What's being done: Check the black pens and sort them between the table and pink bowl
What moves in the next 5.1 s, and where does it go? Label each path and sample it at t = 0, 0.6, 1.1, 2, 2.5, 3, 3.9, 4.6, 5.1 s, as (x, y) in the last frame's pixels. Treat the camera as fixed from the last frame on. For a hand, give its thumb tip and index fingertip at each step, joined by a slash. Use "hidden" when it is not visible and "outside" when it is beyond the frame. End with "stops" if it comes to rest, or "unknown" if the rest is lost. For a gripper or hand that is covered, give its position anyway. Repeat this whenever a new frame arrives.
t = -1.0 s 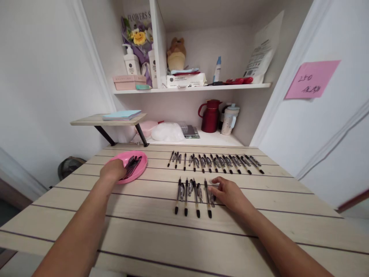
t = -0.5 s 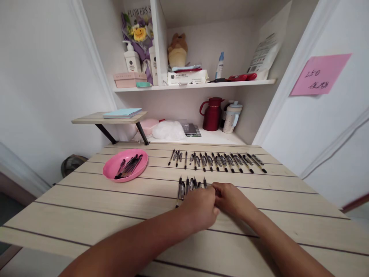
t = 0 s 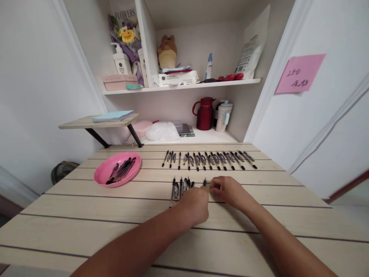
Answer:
black pen with clear barrel: (205, 184) (192, 175) (200, 188) (203, 190) (204, 189) (202, 187) (200, 187) (200, 186) (201, 170)
clear and black pen cap: (212, 187) (212, 187) (212, 187) (212, 187) (212, 187) (212, 187) (212, 187) (220, 166) (207, 160)
left hand: (202, 207)/(205, 199) (188, 183)/(190, 183) (190, 196)/(191, 200) (195, 201)/(195, 199) (196, 201)/(196, 198) (194, 200)/(194, 197) (191, 198)/(191, 197) (190, 198)/(190, 198) (194, 181)/(196, 177)
right hand: (217, 193)/(213, 195) (215, 176)/(216, 177) (218, 172)/(217, 167) (214, 173)/(213, 174) (215, 172)/(214, 173) (214, 173)/(211, 170) (211, 174)/(209, 172) (225, 163)/(226, 160) (211, 156)/(209, 154)

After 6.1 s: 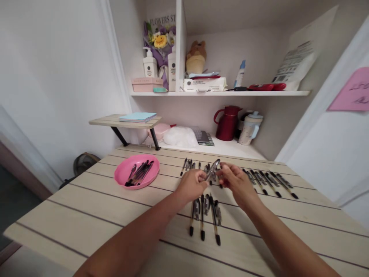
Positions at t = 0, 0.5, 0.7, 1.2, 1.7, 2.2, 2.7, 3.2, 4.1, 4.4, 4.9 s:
black pen with clear barrel: (210, 172) (146, 166) hidden hidden hidden hidden hidden hidden hidden hidden hidden
black pen with clear barrel: (214, 219) (214, 219) (214, 219) (221, 229) (219, 201) (226, 204) (220, 194) (213, 183) (223, 183) (221, 183) (220, 183)
left hand: (207, 183)/(207, 180) (140, 176)/(139, 175) (150, 173)/(149, 174) (218, 224)/(214, 220) (223, 225)/(221, 222) (220, 223)/(220, 224) (216, 210)/(218, 212) (213, 185)/(208, 182) (216, 192)/(218, 187) stops
right hand: (222, 167)/(221, 167) (223, 166)/(221, 166) (218, 173)/(218, 174) (217, 204)/(216, 200) (222, 205)/(219, 206) (229, 196)/(224, 195) (220, 191)/(220, 195) (212, 177)/(213, 178) (233, 162)/(231, 166) (230, 164)/(230, 168) (228, 167)/(225, 166)

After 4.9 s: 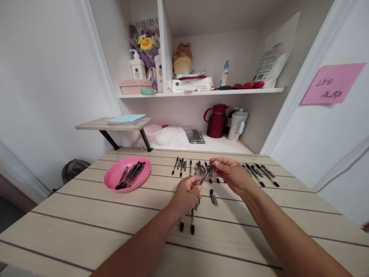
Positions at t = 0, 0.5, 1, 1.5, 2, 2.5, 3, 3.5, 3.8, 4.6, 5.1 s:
clear and black pen cap: (213, 197) (213, 197) (213, 197) (213, 197) (213, 197) (228, 155) (220, 158) (212, 165) (211, 166) (211, 167) (211, 171)
left hand: (201, 187)/(204, 181) (201, 187)/(204, 181) (199, 186)/(202, 178) (199, 186)/(201, 179) (196, 184)/(197, 176) (201, 188)/(203, 182) (201, 188)/(203, 182) (203, 189)/(206, 182) (199, 189)/(205, 181) (200, 187)/(201, 180) (200, 189)/(201, 180)
right hand: (214, 162)/(212, 162) (213, 165)/(211, 163) (212, 166)/(212, 165) (213, 165)/(213, 165) (207, 181)/(210, 181) (228, 153)/(228, 150) (223, 155)/(223, 151) (211, 165)/(209, 159) (209, 165)/(208, 162) (213, 164)/(211, 162) (213, 165)/(211, 162)

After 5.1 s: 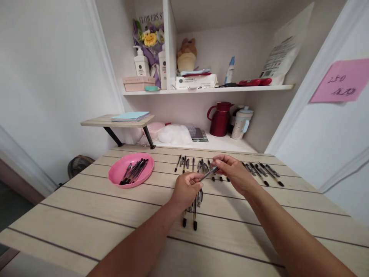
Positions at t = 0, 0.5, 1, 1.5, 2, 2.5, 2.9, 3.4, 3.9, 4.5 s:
black pen with clear barrel: (206, 175) (207, 174) (207, 176) (204, 177) (140, 165) hidden hidden hidden hidden hidden
black pen with clear barrel: (195, 212) (195, 212) (195, 212) (195, 212) (195, 212) (195, 212) (196, 220) (197, 224) (191, 200) (183, 173)
left hand: (203, 186)/(204, 177) (204, 186)/(204, 180) (205, 187)/(206, 182) (199, 186)/(201, 181) (137, 172)/(135, 174) (195, 193)/(194, 193) (202, 208)/(198, 204) (203, 204)/(201, 204) (199, 202)/(201, 197) (186, 172)/(188, 169)
right hand: (216, 162)/(215, 160) (218, 164)/(213, 158) (221, 163)/(212, 156) (215, 163)/(210, 160) (211, 166)/(208, 166) (201, 188)/(201, 186) (200, 191)/(202, 188) (207, 192)/(206, 189) (210, 186)/(209, 186) (204, 183)/(203, 185)

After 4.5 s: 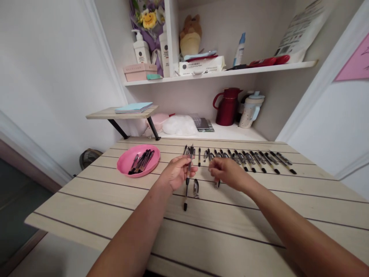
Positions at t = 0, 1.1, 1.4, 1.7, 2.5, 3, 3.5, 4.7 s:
black pen with clear barrel: (190, 162) (207, 166) stops
clear and black pen cap: (217, 183) (217, 183) (217, 183) (217, 183) (217, 183) (217, 183) (217, 183) (220, 154)
left hand: (193, 161)/(194, 158) (209, 172)/(208, 171) (209, 170)/(208, 170) (209, 169)/(210, 169) (208, 170)/(209, 169) (207, 170)/(209, 170) (206, 170)/(207, 169) (205, 172)/(206, 170)
right hand: (211, 172)/(210, 173) (218, 157)/(215, 155) (218, 152)/(216, 157) (218, 153)/(215, 156) (216, 156)/(217, 158) (216, 157)/(215, 155) (217, 156)/(214, 155) (225, 149)/(226, 148)

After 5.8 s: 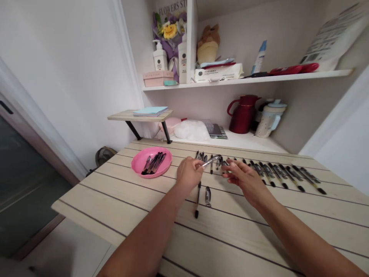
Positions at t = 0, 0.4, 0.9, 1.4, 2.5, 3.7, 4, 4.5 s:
black pen with clear barrel: (206, 163) (155, 157) hidden hidden hidden hidden hidden hidden
black pen with clear barrel: (198, 200) (198, 200) (198, 200) (198, 199) (217, 180) (216, 178) (216, 178) (217, 172)
left hand: (201, 167)/(203, 165) (154, 160)/(154, 165) (191, 179)/(191, 180) (197, 192)/(197, 185) (213, 184)/(218, 187) (213, 186)/(216, 185) (212, 185)/(216, 185) (212, 179)/(215, 179)
right hand: (230, 164)/(226, 162) (221, 171)/(220, 174) (211, 190)/(210, 193) (214, 203)/(209, 203) (224, 168)/(223, 165) (221, 172)/(220, 172) (221, 172)/(219, 173) (222, 168)/(222, 169)

